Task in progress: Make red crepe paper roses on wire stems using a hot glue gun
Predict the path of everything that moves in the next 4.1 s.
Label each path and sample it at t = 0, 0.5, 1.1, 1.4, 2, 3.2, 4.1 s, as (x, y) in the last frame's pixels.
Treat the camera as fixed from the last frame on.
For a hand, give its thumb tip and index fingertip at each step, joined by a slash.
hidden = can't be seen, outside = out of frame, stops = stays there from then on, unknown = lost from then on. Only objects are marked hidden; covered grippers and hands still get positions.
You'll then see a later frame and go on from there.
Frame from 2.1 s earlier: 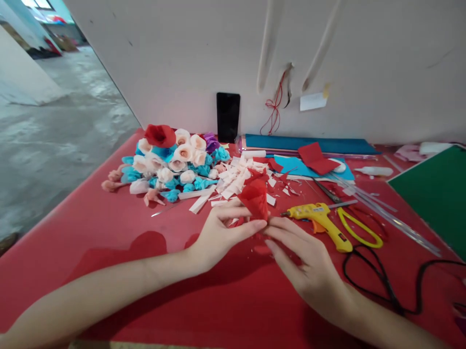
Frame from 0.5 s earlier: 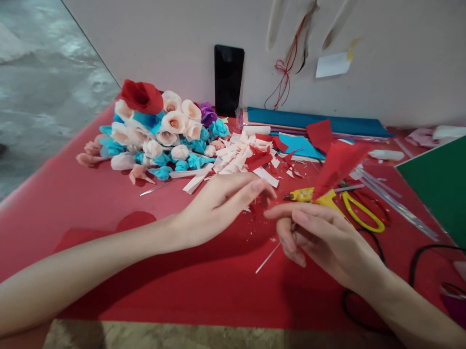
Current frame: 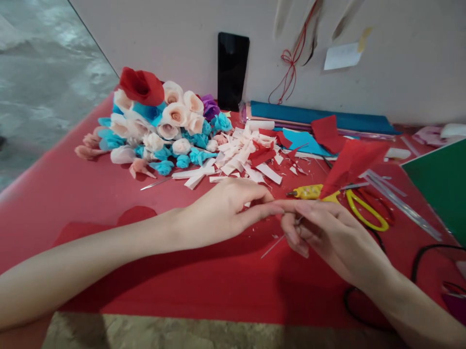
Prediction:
red crepe paper rose on wire stem: (351, 163) (371, 152) (405, 170) (422, 174) (391, 158) (359, 163) (345, 164)
left hand: (280, 206)/(262, 217) (270, 204)/(248, 208) (281, 225)/(259, 229) (279, 218)/(260, 227) (278, 218)/(270, 230) (274, 208)/(274, 205) (268, 215)/(275, 200)
right hand: (296, 203)/(270, 203) (322, 190)/(297, 202) (311, 202)/(284, 213) (314, 200)/(286, 211) (319, 189)/(294, 201) (313, 187)/(291, 201) (309, 186)/(292, 201)

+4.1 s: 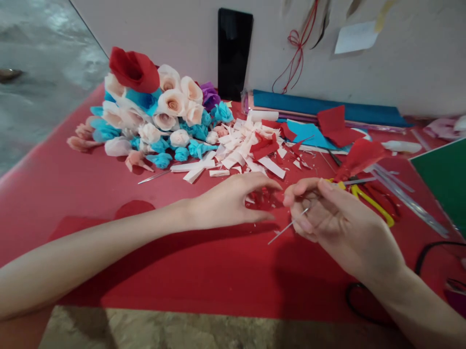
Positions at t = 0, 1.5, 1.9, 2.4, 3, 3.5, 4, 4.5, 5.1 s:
red crepe paper rose on wire stem: (361, 157) (355, 153) (380, 154) (382, 152) (326, 202) (421, 127) (334, 156) (290, 185) (304, 248)
left hand: (271, 212)/(279, 196) (267, 195)/(267, 195) (287, 202)/(278, 223) (270, 199)/(282, 191) (268, 285)/(324, 243) (273, 209)/(265, 227) (264, 172)/(263, 196) (297, 212)/(290, 218) (289, 233)/(285, 222)
right hand: (317, 181)/(299, 197) (339, 177)/(352, 214) (315, 201)/(307, 236) (315, 194)/(310, 225) (284, 254)/(293, 292) (338, 190)/(326, 224) (303, 202)/(297, 240) (278, 231)/(268, 255) (287, 235)/(268, 220)

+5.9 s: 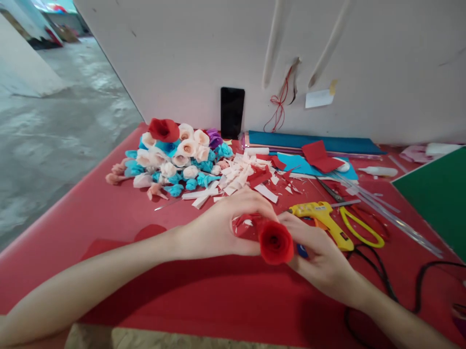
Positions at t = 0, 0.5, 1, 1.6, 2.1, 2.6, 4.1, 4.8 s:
red crepe paper rose on wire stem: (275, 242) (265, 223) (263, 226) (292, 216) (309, 238) (309, 255) (285, 227) (291, 228)
left hand: (272, 247)/(275, 228) (196, 239)/(201, 231) (197, 235)/(199, 232) (219, 212)/(217, 203) (284, 241)/(289, 201) (277, 229)/(301, 220) (280, 242)/(288, 227) (283, 240)/(293, 224)
right hand: (274, 248)/(270, 251) (272, 243)/(277, 247) (271, 245)/(272, 243) (280, 239)/(281, 235) (290, 240)/(294, 236) (284, 239)/(290, 237) (280, 240)/(284, 234) (279, 240)/(284, 233)

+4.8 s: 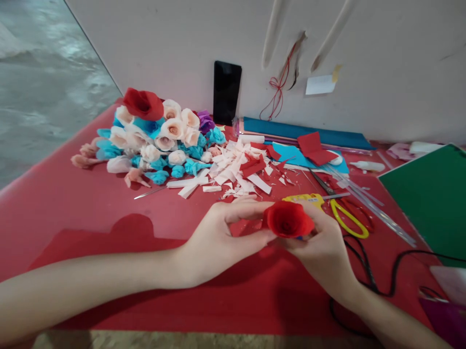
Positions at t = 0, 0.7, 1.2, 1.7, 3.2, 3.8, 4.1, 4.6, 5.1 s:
red crepe paper rose on wire stem: (288, 220) (274, 201) (279, 206) (282, 199) (283, 211) (277, 213) (268, 240) (270, 238) (269, 231)
left hand: (279, 233)/(291, 215) (278, 220)/(285, 204) (259, 212)/(285, 178) (268, 211)/(290, 198) (266, 211)/(296, 205) (252, 226)/(287, 174) (262, 248)/(297, 219) (269, 251)/(279, 250) (271, 251)/(282, 244)
right hand: (273, 232)/(279, 226) (274, 229)/(271, 219) (293, 228)/(289, 232) (286, 222)/(281, 213) (283, 243)/(279, 243) (288, 239)/(293, 254) (284, 259)/(296, 259) (286, 256)/(295, 257) (284, 249)/(300, 262)

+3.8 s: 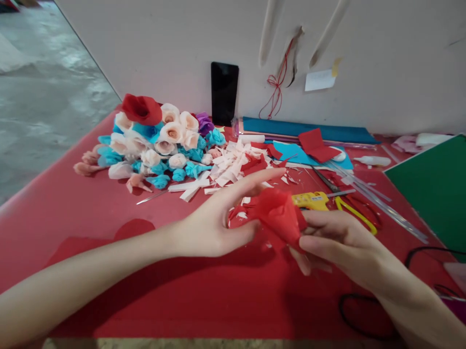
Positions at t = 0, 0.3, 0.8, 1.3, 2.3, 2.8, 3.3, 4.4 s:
red crepe paper rose on wire stem: (280, 215) (272, 243) (273, 240) (273, 234) (257, 205) (260, 206) (268, 218) (264, 234)
left hand: (255, 229)/(288, 174) (266, 252)/(301, 221) (273, 255)/(283, 253) (276, 255)/(287, 247) (261, 220)/(275, 215) (261, 221)/(275, 213) (266, 227)/(279, 227) (270, 245)/(278, 247)
right hand: (293, 241)/(298, 257) (290, 263)/(302, 262) (292, 259)/(301, 259) (289, 252)/(306, 265) unknown

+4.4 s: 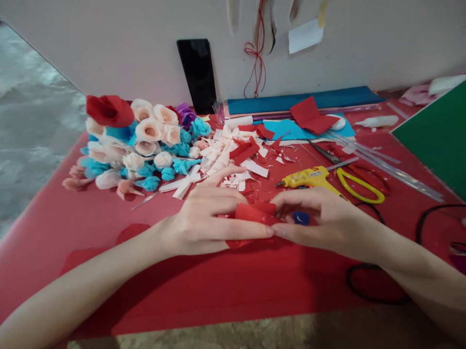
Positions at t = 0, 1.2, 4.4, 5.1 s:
red crepe paper rose on wire stem: (252, 221) (249, 216) (241, 220) (243, 224)
yellow hot glue gun: (312, 178) (341, 159) hidden hidden
left hand: (258, 231)/(268, 233) (257, 224)/(262, 220) (253, 225)/(262, 217) (259, 229)/(265, 221)
right hand: (272, 229)/(275, 226) (345, 182)/(352, 170) unknown

